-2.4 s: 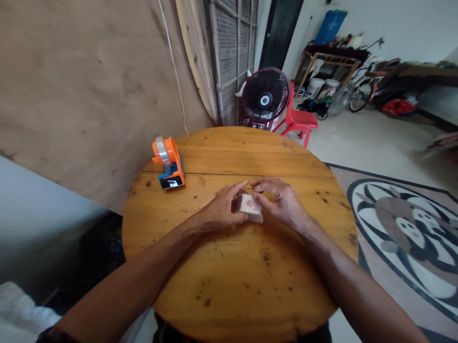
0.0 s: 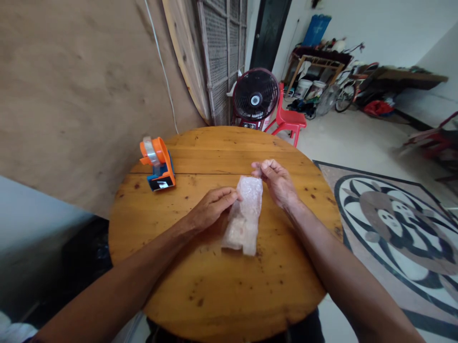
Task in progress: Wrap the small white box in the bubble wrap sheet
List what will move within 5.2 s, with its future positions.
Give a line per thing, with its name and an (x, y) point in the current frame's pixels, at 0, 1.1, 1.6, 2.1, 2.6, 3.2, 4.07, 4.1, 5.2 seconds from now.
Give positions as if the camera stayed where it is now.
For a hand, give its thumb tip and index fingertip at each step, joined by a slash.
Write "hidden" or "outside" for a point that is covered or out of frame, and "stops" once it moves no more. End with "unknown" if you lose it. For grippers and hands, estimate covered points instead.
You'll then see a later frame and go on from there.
bubble wrap sheet: (244, 215) (241, 212) (241, 215) (241, 203) (241, 197) (239, 190) (241, 184) (241, 184) (235, 190)
left hand: (239, 195)/(243, 203) (233, 199)/(237, 197) (234, 197)/(234, 188) (225, 189)/(227, 181) (234, 196)/(226, 192) (209, 181)/(208, 189) (212, 184)/(209, 183) (215, 187)/(213, 185) (224, 185)/(228, 183)
right hand: (262, 165)/(262, 171) (275, 166)/(273, 173) (235, 201)/(242, 194) (253, 186)/(255, 190) (255, 179)/(258, 183) (265, 172)/(272, 179) (265, 169)/(269, 178) (264, 169)/(269, 178) (265, 191)/(255, 188)

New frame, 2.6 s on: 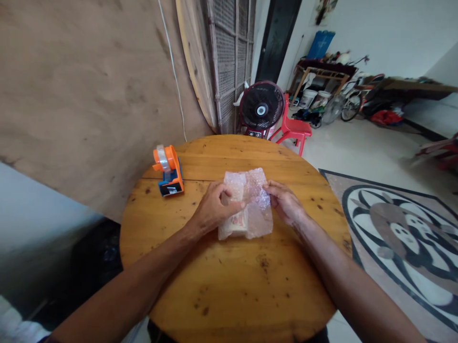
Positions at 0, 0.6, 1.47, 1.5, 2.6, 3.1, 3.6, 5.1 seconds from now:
small white box: (237, 222) (237, 222) (237, 222) (237, 222) (237, 222) (241, 207) (241, 209) (297, 210)
bubble wrap sheet: (247, 205) (245, 198) (248, 193) (248, 192) (243, 198) (237, 198) (247, 197) (243, 213)
left hand: (241, 204)/(232, 199) (216, 188)/(215, 196) (220, 192)/(217, 191) (223, 194)/(222, 192) (232, 193)/(235, 191) (232, 206)/(235, 200) (225, 216)/(238, 185) (243, 236)/(247, 192)
right hand: (261, 188)/(264, 191) (271, 181)/(278, 188) (271, 177)/(275, 187) (270, 178)/(275, 187) (272, 200)/(262, 197) (254, 211)/(239, 195) (266, 184)/(253, 186) (303, 219)/(303, 203)

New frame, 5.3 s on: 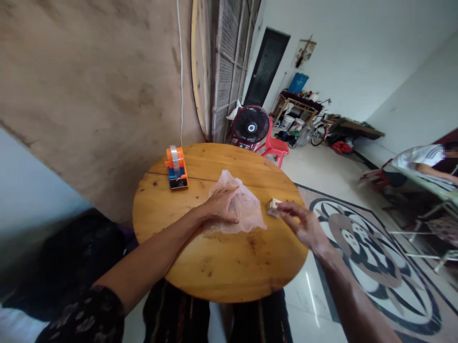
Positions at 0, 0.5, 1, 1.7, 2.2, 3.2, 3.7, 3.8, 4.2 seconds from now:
left hand: (238, 222)/(241, 192) (237, 223)/(239, 187) (230, 200)/(226, 189) (231, 199)/(231, 190) (233, 206)/(232, 191) stops
right hand: (279, 213)/(275, 208) (247, 193)/(240, 183) (242, 189)/(242, 185) (242, 189)/(245, 182) stops

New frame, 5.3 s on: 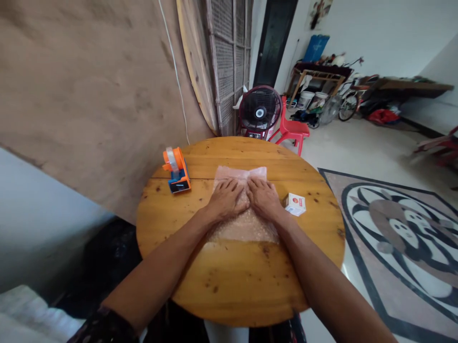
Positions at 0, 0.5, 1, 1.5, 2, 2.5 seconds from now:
small white box: (295, 204) (295, 204) (295, 204) (295, 204) (292, 206) (306, 179)
left hand: (249, 205)/(245, 189) (245, 210)/(241, 186) (243, 212)/(240, 186) (242, 216)/(240, 187) stops
right hand: (250, 189)/(248, 180) (251, 189)/(252, 179) (252, 199)/(250, 188) (259, 199)/(254, 193) (286, 193)/(282, 179) (295, 193)/(296, 180)

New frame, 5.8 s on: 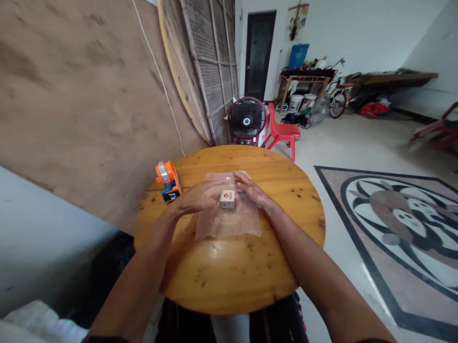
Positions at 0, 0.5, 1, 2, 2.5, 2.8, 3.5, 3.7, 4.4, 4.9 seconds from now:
bubble wrap sheet: (228, 207) (233, 205) (233, 193) (233, 198) (229, 201) stops
left hand: (215, 202)/(228, 182) (221, 228)/(227, 221) (225, 192)/(224, 195) (228, 196)/(225, 199) (227, 200)/(218, 206) (222, 202)/(213, 210) (221, 207)/(213, 208) (221, 206)/(214, 206) (221, 201)/(216, 202) (226, 194)/(223, 195)

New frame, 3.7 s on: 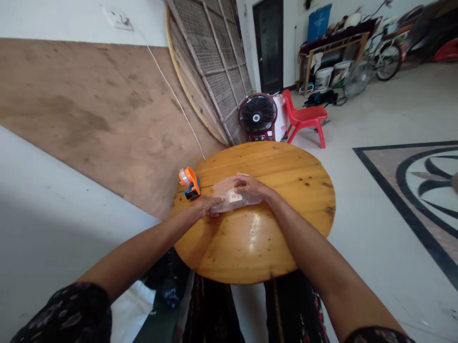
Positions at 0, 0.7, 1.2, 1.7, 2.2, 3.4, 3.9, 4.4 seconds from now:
left hand: (227, 199)/(222, 200) (228, 195)/(225, 197) (231, 188)/(230, 190) (231, 193)/(233, 193) (234, 197)/(236, 198) stops
right hand: (233, 192)/(231, 185) (233, 192)/(231, 183) (235, 192)/(230, 182) (234, 192)/(229, 182) (236, 189)/(232, 182) (360, 279)/(346, 253) unknown

